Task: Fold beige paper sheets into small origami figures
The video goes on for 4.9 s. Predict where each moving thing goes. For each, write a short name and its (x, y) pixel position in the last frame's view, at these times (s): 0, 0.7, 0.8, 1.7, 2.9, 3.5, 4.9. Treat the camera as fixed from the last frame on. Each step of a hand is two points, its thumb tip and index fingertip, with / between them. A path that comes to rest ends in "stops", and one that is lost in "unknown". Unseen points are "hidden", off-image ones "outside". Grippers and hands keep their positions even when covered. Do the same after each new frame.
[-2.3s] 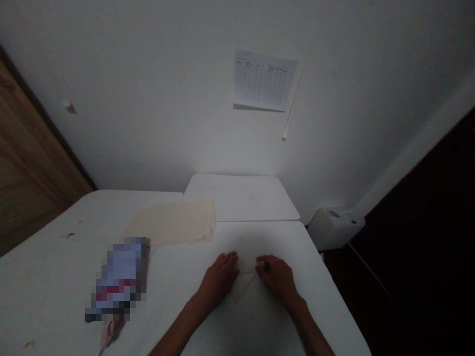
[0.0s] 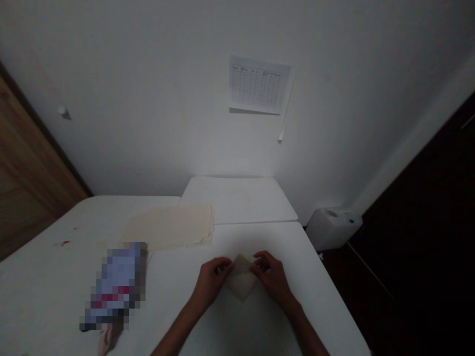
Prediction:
left hand: (232, 265)/(233, 266) (223, 279)/(238, 276) (223, 283)/(238, 278) (230, 271)/(231, 272) (229, 267)/(232, 259) (227, 266)/(230, 272) (241, 294)/(248, 283)
right hand: (253, 266)/(253, 261) (256, 272)/(248, 274) (258, 273)/(249, 275) (252, 272)/(250, 274) (250, 268)/(253, 266) (258, 266)/(254, 269) (253, 271)/(252, 271)

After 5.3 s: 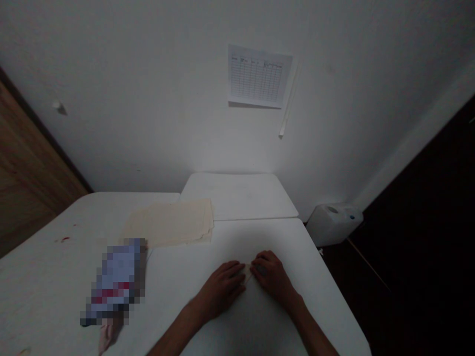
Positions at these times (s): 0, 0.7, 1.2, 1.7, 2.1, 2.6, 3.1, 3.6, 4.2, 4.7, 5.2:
small folded beige paper: (247, 272) (247, 272) (247, 274) (248, 271) (249, 270) (246, 272) (246, 275) (244, 276) (237, 274) stops
left hand: (242, 286)/(248, 281) (242, 288)/(246, 279) (242, 286)/(247, 280) (243, 287)/(246, 281) (242, 287)/(246, 280) (240, 289)/(246, 279) (241, 287)/(247, 281) (238, 288)/(246, 275) (226, 293)/(229, 273) (222, 293)/(234, 273) (218, 305)/(244, 285)
right hand: (253, 268)/(252, 267) (254, 267)/(251, 268) (254, 272)/(243, 265) (263, 275)/(255, 264) (263, 266)/(260, 268) (252, 268)/(248, 269) (249, 270)/(242, 267) stops

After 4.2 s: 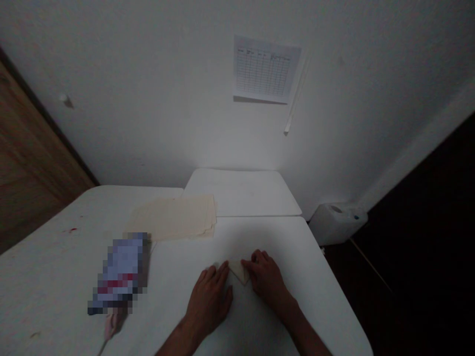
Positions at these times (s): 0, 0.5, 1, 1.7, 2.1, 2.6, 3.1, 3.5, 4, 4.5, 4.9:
left hand: (228, 288)/(231, 268) (223, 288)/(235, 268) (220, 299)/(245, 281) (229, 293)/(240, 272) (234, 281)/(242, 270) (232, 277)/(244, 265) (225, 275)/(230, 262) (225, 274)/(228, 264) (226, 272)/(227, 265) (231, 278)/(242, 267) (237, 278)/(242, 262)
right hand: (251, 270)/(241, 263) (251, 269)/(241, 263) (249, 268)/(242, 263) (260, 268)/(254, 262) (253, 264)/(249, 263) (245, 281)/(242, 263) (245, 283)/(243, 262) (245, 284)/(243, 262) (256, 276)/(258, 260) (264, 267)/(259, 262) (255, 272)/(258, 265)

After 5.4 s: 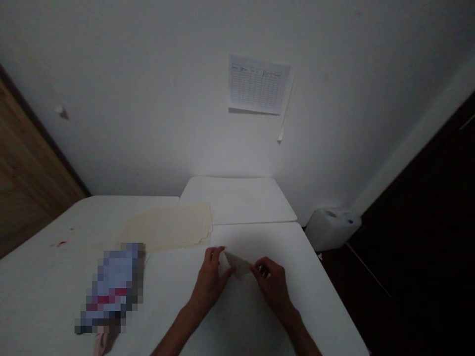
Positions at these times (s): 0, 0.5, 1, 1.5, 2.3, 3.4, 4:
small folded beige paper: (238, 265) (236, 264) (237, 264) (240, 263) (239, 274) stops
left hand: (230, 267)/(226, 249) (231, 257)/(231, 249) (233, 259)/(233, 248) (235, 262)/(237, 247) (228, 272)/(240, 259) (231, 288)/(245, 275) (238, 282)/(242, 275)
right hand: (252, 267)/(254, 271) (245, 275)/(245, 277) (245, 272)/(245, 266) (244, 268)/(242, 254) (249, 268)/(243, 262) (249, 275)/(245, 270) (248, 277)/(245, 267)

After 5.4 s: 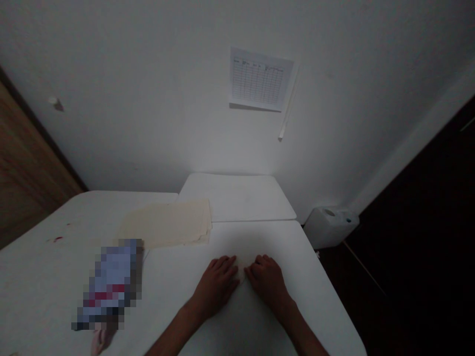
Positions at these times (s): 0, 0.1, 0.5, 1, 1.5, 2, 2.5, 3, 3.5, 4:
left hand: (236, 280)/(240, 272) (235, 280)/(239, 271) (236, 280)/(241, 270) (224, 288)/(235, 274) (216, 296)/(229, 280) (215, 295)/(228, 278) (221, 286)/(228, 278) (233, 275)/(245, 270) (239, 278)/(246, 271) (239, 277)/(244, 276)
right hand: (248, 269)/(250, 275) (245, 265)/(246, 269) (243, 264)/(235, 258) (240, 270)/(236, 257) (233, 274)/(236, 258) (234, 284)/(236, 258) (236, 293)/(238, 257) (249, 279)/(245, 273) (257, 278)/(253, 273) (253, 273)/(252, 277)

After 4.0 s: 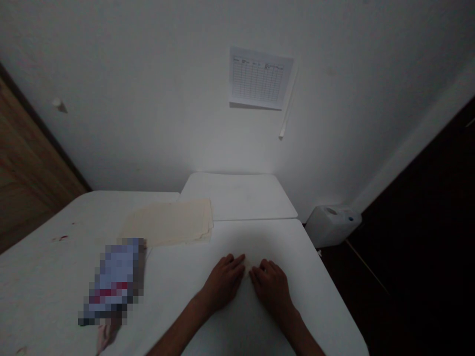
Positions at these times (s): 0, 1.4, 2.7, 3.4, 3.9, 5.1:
small folded beige paper: (247, 269) (240, 268) (236, 259) (235, 259) (234, 258) (238, 260)
left hand: (240, 275)/(245, 274) (234, 271)/(240, 251) (231, 261)/(236, 258) (233, 264)/(232, 253) (233, 262)/(232, 248) (223, 262)/(231, 249)
right hand: (254, 272)/(253, 276) (245, 263)/(244, 263) (247, 258)/(244, 261) (248, 264)/(243, 261) (247, 265)/(244, 261) (252, 259)/(247, 250)

